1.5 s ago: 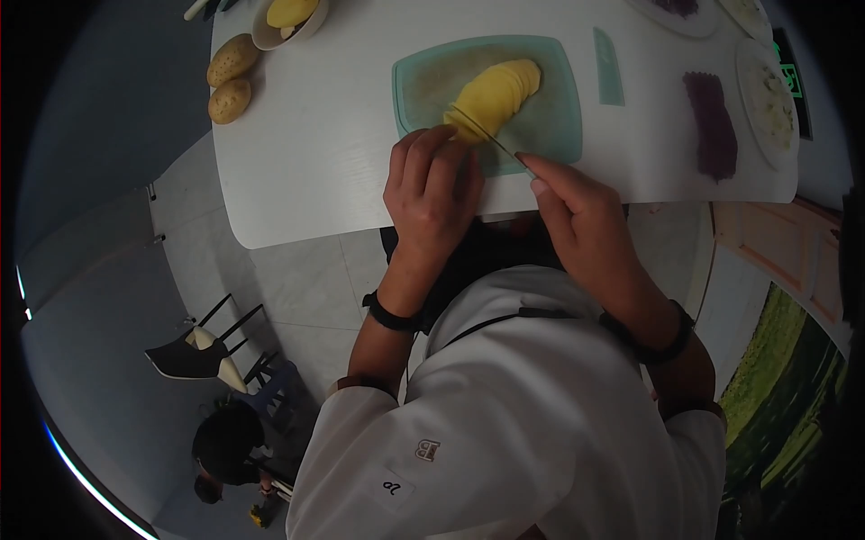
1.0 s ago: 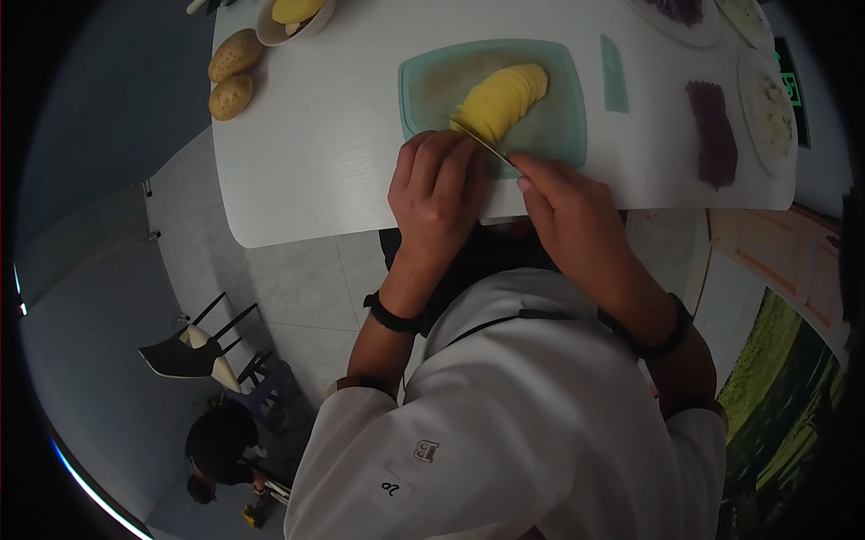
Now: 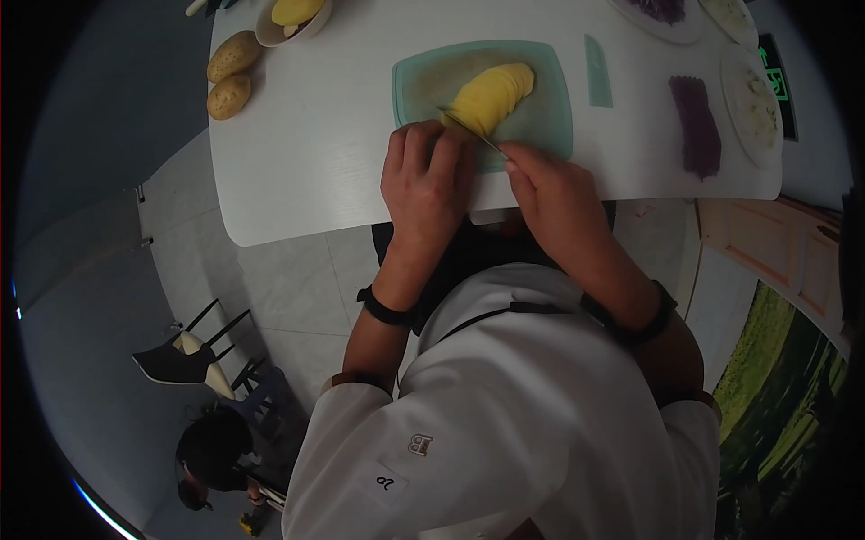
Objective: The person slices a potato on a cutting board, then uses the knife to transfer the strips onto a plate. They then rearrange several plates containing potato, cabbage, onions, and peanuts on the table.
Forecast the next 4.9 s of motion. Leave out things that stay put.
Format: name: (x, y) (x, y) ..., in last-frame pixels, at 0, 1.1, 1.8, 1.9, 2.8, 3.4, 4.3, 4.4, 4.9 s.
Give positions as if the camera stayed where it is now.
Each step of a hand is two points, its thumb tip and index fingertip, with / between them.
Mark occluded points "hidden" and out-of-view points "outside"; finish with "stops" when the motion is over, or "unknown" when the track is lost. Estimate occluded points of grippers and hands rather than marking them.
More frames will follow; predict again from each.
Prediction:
small kitchen knife: (480, 136) (476, 135) (490, 112) (497, 106) (503, 105) (524, 151) (540, 140) stops
left hand: (461, 144)/(460, 132) (452, 150)/(432, 131) (474, 150)/(436, 122) (480, 149)/(437, 115) (483, 142)/(441, 102) (476, 150)/(445, 127) (486, 144)/(453, 117) (486, 141)/(454, 112) (487, 139)/(454, 109)
right hand: (510, 167)/(504, 147) (508, 171)/(503, 149) (519, 150)/(510, 131) (527, 148)/(518, 128) (533, 147)/(524, 128) (558, 187)/(549, 168) (570, 181)/(558, 160) stops

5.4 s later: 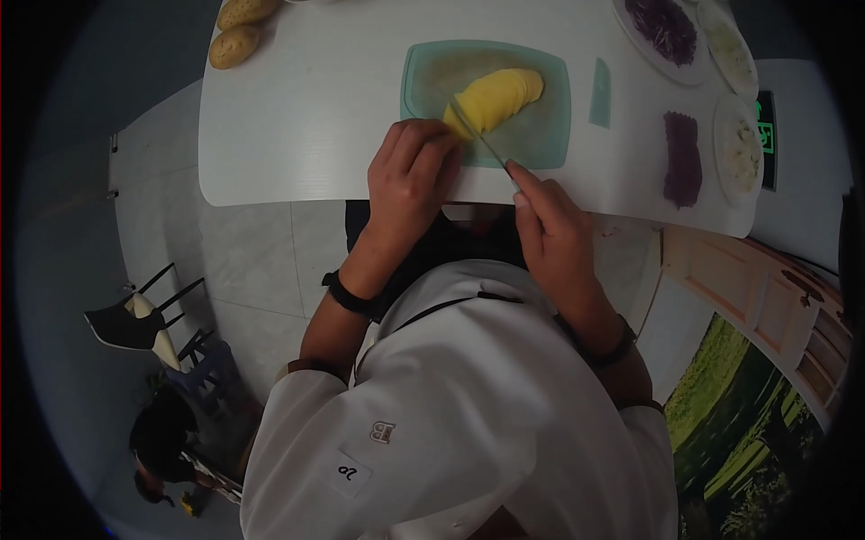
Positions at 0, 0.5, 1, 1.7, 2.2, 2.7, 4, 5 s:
small kitchen knife: (487, 144) (475, 148) (474, 147) (471, 145) (467, 133) (474, 130) (478, 141) (464, 141)
right hand: (518, 197)/(512, 164) (504, 195)/(494, 163) (503, 194)/(493, 163) (499, 193)/(489, 160) (490, 184)/(484, 150) (495, 169)/(489, 143) (506, 180)/(501, 155) (491, 184)/(489, 155)

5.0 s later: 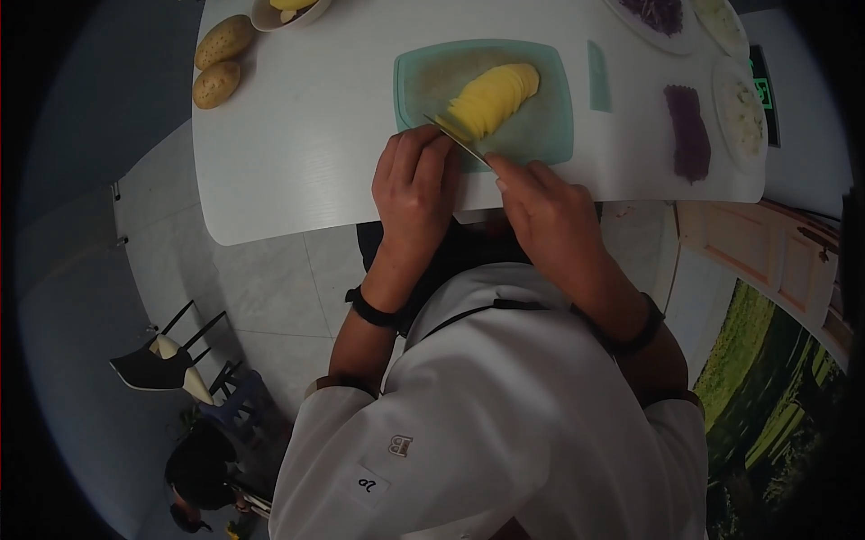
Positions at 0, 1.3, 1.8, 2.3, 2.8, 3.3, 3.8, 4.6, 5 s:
left hand: (448, 152)/(447, 138) (452, 144)/(457, 129) (458, 144)/(463, 125) (446, 151)/(448, 139) (448, 147)/(450, 137) (447, 147)/(447, 135) (446, 146)/(451, 135) (449, 143)/(448, 132) (452, 143)/(455, 128)

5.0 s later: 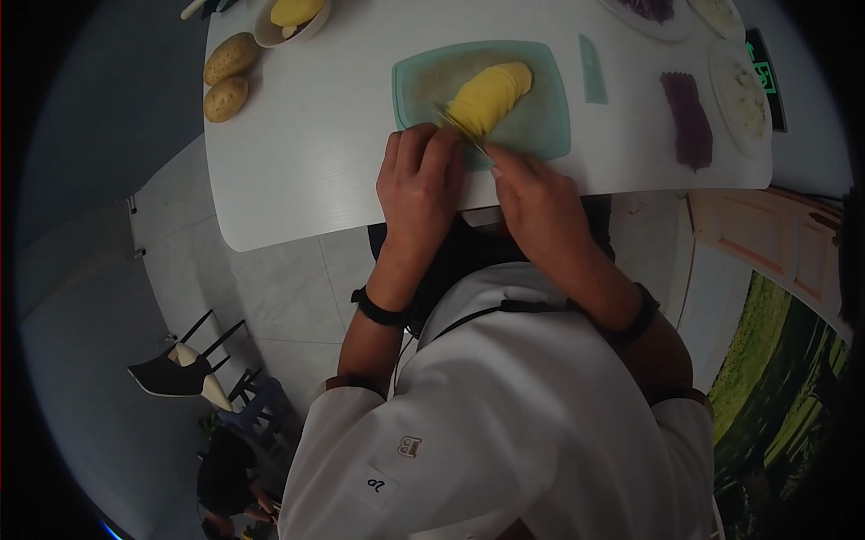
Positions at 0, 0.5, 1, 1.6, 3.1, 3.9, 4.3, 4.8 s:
right hand: (500, 175)/(491, 147) (494, 177)/(493, 151) (504, 179)/(494, 148) (494, 190)/(491, 160) (493, 194)/(490, 162) (494, 190)/(487, 160) (501, 181)/(488, 156) (500, 179)/(490, 152)

